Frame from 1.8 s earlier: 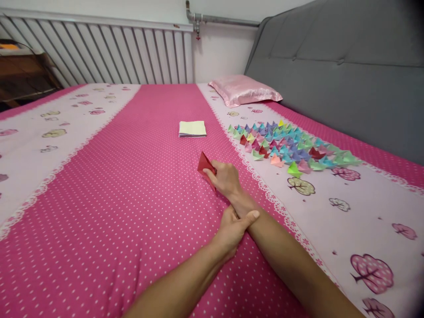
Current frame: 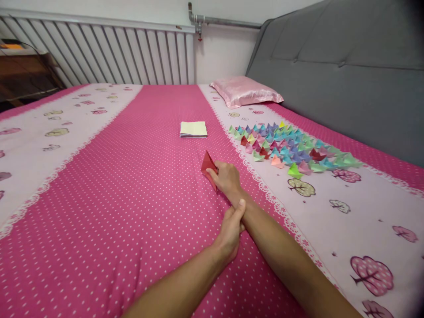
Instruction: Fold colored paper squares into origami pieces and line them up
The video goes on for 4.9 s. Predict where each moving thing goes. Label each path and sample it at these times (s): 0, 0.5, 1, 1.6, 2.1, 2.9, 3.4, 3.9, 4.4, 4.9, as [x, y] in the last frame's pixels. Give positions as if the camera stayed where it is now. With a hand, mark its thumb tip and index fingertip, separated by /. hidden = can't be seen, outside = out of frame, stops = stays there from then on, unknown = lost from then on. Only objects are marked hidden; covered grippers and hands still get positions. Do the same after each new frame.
red origami paper: [209, 166] [207, 166] [208, 166] [208, 167] [210, 173] [210, 167] [203, 176] [204, 185] stops
left hand: [243, 198]/[253, 200] [259, 216]/[253, 206] [258, 208]/[255, 202] [252, 204]/[254, 202] [239, 198]/[258, 204] [197, 174]/[195, 170] [198, 175]/[199, 171] [202, 174]/[201, 174] [203, 176]/[201, 175] [198, 183]/[198, 174]
right hand: [208, 168]/[214, 171] [207, 169]/[212, 171] [208, 169]/[213, 172] [207, 170]/[213, 172] [207, 171]/[212, 176] [209, 168]/[214, 173] [196, 184]/[195, 176] [199, 184]/[195, 181] [199, 183]/[194, 179] [202, 185]/[196, 181]

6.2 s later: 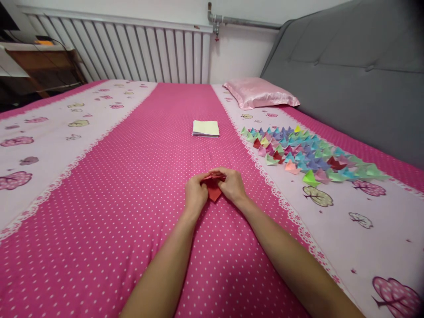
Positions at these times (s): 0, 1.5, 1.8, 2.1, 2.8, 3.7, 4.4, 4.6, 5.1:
left hand: [203, 186]/[214, 173] [215, 199]/[207, 183] [212, 203]/[205, 187] [204, 201]/[203, 200] [206, 195]/[211, 190] [202, 186]/[201, 184] [203, 190]/[204, 188] [198, 192]/[203, 189] [195, 194]/[200, 189]
right hand: [219, 181]/[208, 173] [212, 196]/[212, 180] [216, 202]/[217, 185] [223, 199]/[220, 189] [223, 196]/[220, 180] [221, 186]/[220, 183] [221, 189]/[217, 187] [226, 190]/[218, 187] [227, 191]/[214, 183]

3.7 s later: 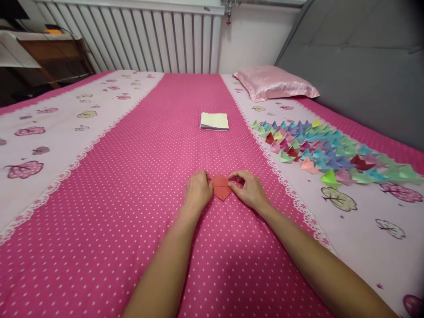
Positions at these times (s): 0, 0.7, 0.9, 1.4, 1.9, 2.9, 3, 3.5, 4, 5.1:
red origami paper: [221, 186] [220, 185] [221, 186] [221, 186] [229, 164] [227, 184] stops
left hand: [209, 182]/[208, 179] [210, 185]/[212, 184] [205, 187]/[210, 185] [202, 190]/[207, 184] [228, 177]/[223, 169] [213, 179]/[218, 170] [212, 184]/[222, 181] [219, 191]/[229, 188] [221, 187]/[227, 185] [222, 183]/[220, 177]
right hand: [230, 183]/[229, 179] [230, 185]/[225, 183] [234, 186]/[226, 184] [236, 188]/[222, 178] [233, 172]/[231, 171] [234, 180]/[237, 179] [235, 182]/[234, 180] [241, 191]/[232, 182] [240, 187]/[233, 183] [229, 183]/[231, 178]

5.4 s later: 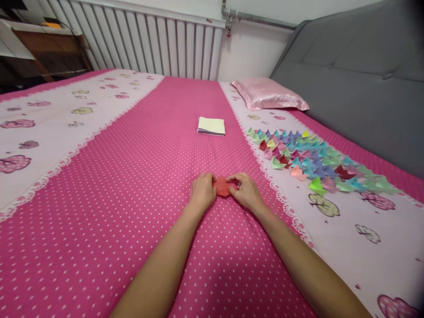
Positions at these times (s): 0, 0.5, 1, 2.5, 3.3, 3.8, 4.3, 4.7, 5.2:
red origami paper: [223, 186] [222, 187] [222, 188] [223, 176] [217, 175] [216, 178] [216, 178] [221, 179] [228, 182]
left hand: [213, 186]/[215, 182] [205, 186]/[215, 183] [204, 192]/[216, 183] [224, 184]/[223, 176] [227, 185]/[224, 178] [226, 183]/[224, 178] [224, 179]/[221, 176] [227, 180]/[225, 178] [224, 181]/[225, 177]
right hand: [232, 187]/[227, 181] [240, 189]/[227, 181] [234, 190]/[225, 180] [229, 182]/[228, 171] [229, 184]/[225, 177] [227, 184]/[225, 178] [233, 180]/[231, 179] [228, 182]/[230, 174] [232, 180]/[230, 172]

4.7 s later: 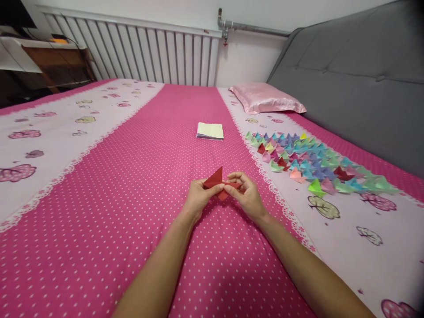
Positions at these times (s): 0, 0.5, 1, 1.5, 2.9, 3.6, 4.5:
red origami paper: [219, 184] [227, 186] [227, 189] [224, 185] [225, 184] [222, 181] [223, 179]
left hand: [225, 185]/[224, 183] [223, 185]/[224, 181] [218, 189]/[225, 188] [220, 190]/[218, 182] [227, 188]/[228, 186] [219, 179]/[220, 179] [228, 183]/[229, 177]
right hand: [226, 186]/[228, 178] [230, 184]/[229, 176] [232, 181]/[230, 180] [229, 185]/[228, 182] [229, 184]/[229, 181] [233, 184]/[224, 182] [226, 188]/[225, 170]

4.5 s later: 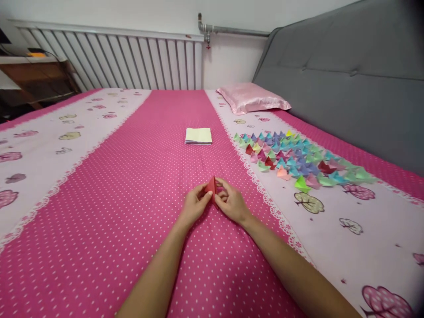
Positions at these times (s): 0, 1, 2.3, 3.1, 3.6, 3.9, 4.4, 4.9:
red origami paper: [211, 186] [216, 187] [222, 190] [223, 193] stops
left hand: [216, 191]/[217, 183] [218, 192]/[225, 181] [213, 193]/[221, 187] [223, 203]/[222, 189] [228, 215]/[222, 195] [228, 216]/[221, 196] [226, 220]/[221, 199] [223, 220]/[220, 201]
right hand: [215, 194]/[213, 177] [221, 190]/[217, 175] [222, 193]/[218, 183] [228, 190]/[224, 184] [225, 191]/[221, 186] [223, 193]/[217, 186] [223, 195]/[219, 187] [227, 191]/[219, 187]

